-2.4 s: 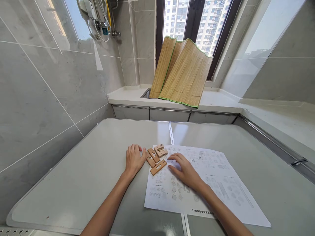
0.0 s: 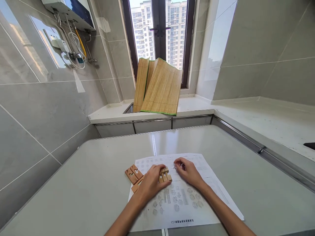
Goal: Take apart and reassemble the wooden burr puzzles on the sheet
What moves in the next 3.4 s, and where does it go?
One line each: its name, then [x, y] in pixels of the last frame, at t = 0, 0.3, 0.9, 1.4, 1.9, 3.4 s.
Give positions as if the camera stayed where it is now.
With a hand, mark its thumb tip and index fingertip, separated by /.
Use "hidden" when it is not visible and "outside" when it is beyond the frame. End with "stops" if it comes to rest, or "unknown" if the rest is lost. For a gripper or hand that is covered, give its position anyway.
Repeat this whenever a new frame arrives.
light notched wooden puzzle stick: [161, 176] [161, 178] [159, 169] [163, 173] [162, 173] [164, 176]
light notched wooden puzzle stick: [168, 174] [169, 176] [171, 163] [171, 165] [171, 165] [164, 172]
left hand: [170, 182]/[166, 167] [171, 188]/[165, 168] [163, 180]/[158, 161] [168, 184]/[162, 166] [168, 182]/[162, 167] [170, 185]/[163, 168]
right hand: [176, 164]/[175, 165] [172, 179]/[170, 168] [171, 170]/[173, 168] [177, 163]/[173, 161] [174, 165]/[168, 166] [170, 171]/[169, 171]

